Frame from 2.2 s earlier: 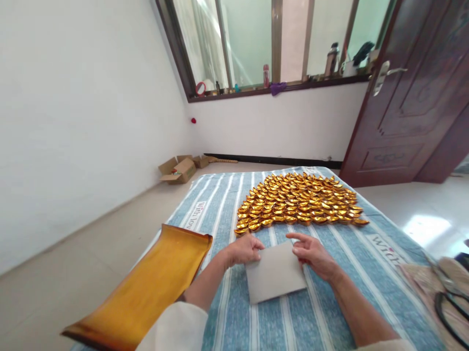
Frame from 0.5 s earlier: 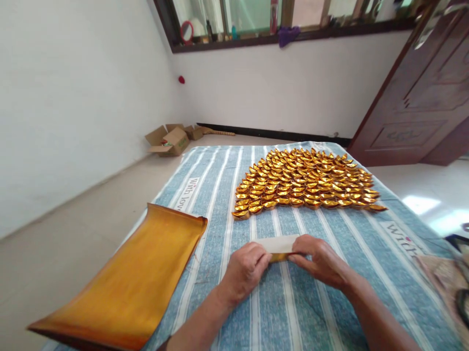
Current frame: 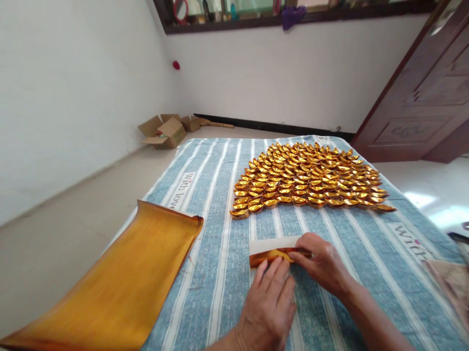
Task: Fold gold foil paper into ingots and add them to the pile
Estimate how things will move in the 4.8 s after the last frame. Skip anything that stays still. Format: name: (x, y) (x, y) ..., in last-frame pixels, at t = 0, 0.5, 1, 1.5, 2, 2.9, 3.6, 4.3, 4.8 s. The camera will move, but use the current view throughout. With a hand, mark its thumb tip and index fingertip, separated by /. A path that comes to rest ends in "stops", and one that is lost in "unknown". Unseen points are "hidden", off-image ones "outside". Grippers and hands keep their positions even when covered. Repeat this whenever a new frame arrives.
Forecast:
left hand: (293, 303)/(297, 282) (304, 308)/(293, 267) (303, 303)/(292, 262) (302, 299)/(290, 260) (302, 299)/(291, 260) (302, 297)/(291, 258) (293, 299)/(290, 259) (300, 298)/(289, 258) (298, 300)/(288, 259)
right hand: (291, 251)/(295, 256) (291, 247)/(291, 239) (291, 243)/(291, 239) (290, 242)/(291, 242) (290, 241)/(292, 244) (289, 242)/(291, 246) (289, 242)/(292, 245) (285, 248)/(291, 246) (292, 251)/(292, 241)

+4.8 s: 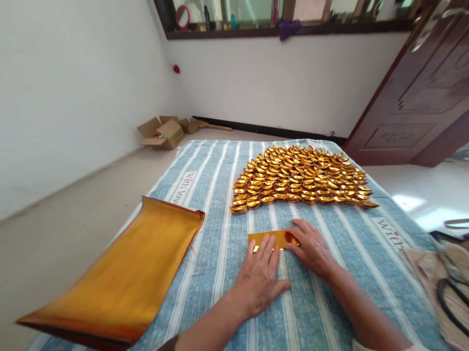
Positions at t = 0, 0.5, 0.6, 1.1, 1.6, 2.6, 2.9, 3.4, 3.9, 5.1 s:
left hand: (291, 284)/(282, 250) (292, 285)/(282, 251) (292, 284)/(283, 249) (275, 281)/(275, 252) (249, 271)/(254, 253) (261, 271)/(269, 264) (262, 269)/(268, 258) (266, 258)/(268, 260) (266, 244)/(264, 250) (258, 249)/(264, 238)
right hand: (286, 243)/(287, 234) (300, 234)/(296, 224) (291, 237)/(285, 229) (283, 244)/(277, 234) (282, 244)/(277, 234) (268, 264)/(272, 261) (267, 262)/(270, 262) (269, 258)/(269, 259) (274, 247)/(274, 254) (277, 253)/(280, 263)

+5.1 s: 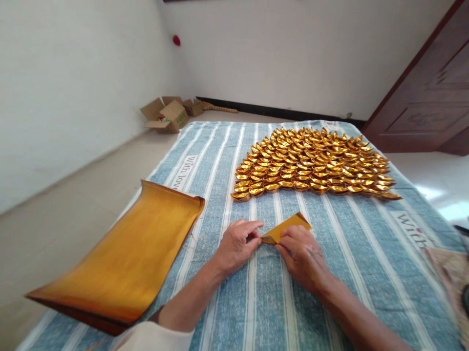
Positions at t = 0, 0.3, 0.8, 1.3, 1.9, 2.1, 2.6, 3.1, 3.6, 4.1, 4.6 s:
left hand: (258, 239)/(265, 228) (257, 241)/(264, 229) (258, 238)/(263, 232) (281, 276)/(280, 249) (285, 287)/(281, 246) (284, 286)/(281, 246) (284, 288)/(281, 246) (285, 290)/(281, 247) (287, 292)/(280, 247) (287, 292)/(280, 247) (280, 293)/(278, 247)

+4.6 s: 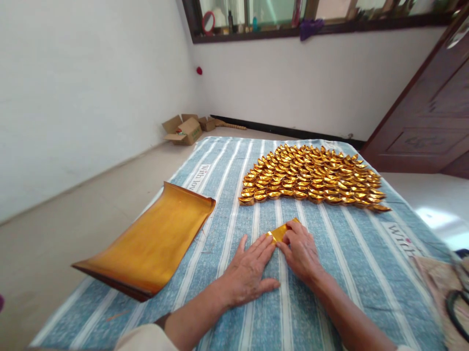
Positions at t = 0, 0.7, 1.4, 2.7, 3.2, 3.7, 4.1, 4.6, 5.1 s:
small gold foil sheet with white back: (281, 232) (280, 233) (283, 232) (282, 248) (279, 249) (277, 248) (279, 247) (280, 239) (276, 239)
left hand: (277, 285)/(278, 245) (262, 274)/(263, 245) (282, 279)/(277, 245) (272, 236)/(275, 242) (276, 238)/(279, 243) (286, 232)/(294, 227) (285, 243)/(286, 242) (275, 267)/(276, 258) (269, 225)/(271, 224)
right hand: (280, 242)/(284, 247) (280, 242)/(284, 246) (281, 241)/(285, 244) (294, 246)/(293, 251) (284, 250)/(281, 247) (290, 243)/(284, 246) (284, 253)/(282, 249) (285, 254)/(284, 243) (282, 252)/(284, 245)

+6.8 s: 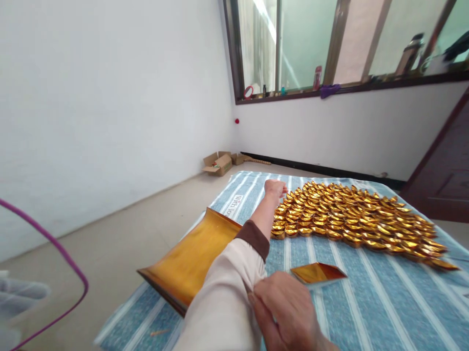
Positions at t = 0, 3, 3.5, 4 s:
small gold foil sheet with white back: (318, 274) (313, 287) (313, 284) (311, 270)
left hand: (286, 174)/(285, 175) (323, 312)/(318, 312) (323, 312)/(318, 311) (314, 303)/(317, 298)

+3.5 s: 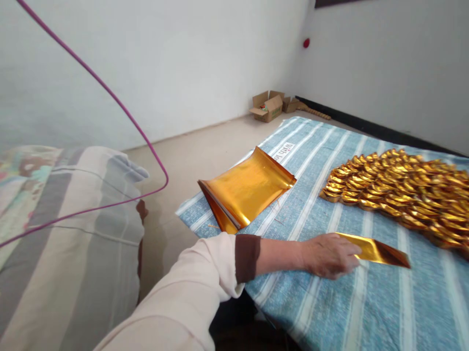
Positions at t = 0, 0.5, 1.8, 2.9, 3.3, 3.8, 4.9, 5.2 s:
small gold foil sheet with white back: (370, 250) (375, 237) (382, 221) (375, 221) stops
left hand: (353, 270)/(344, 266) (347, 260)/(352, 258) (344, 234)/(352, 234) (353, 260)/(359, 247) (353, 259)/(359, 242) (353, 262)/(357, 243) stops

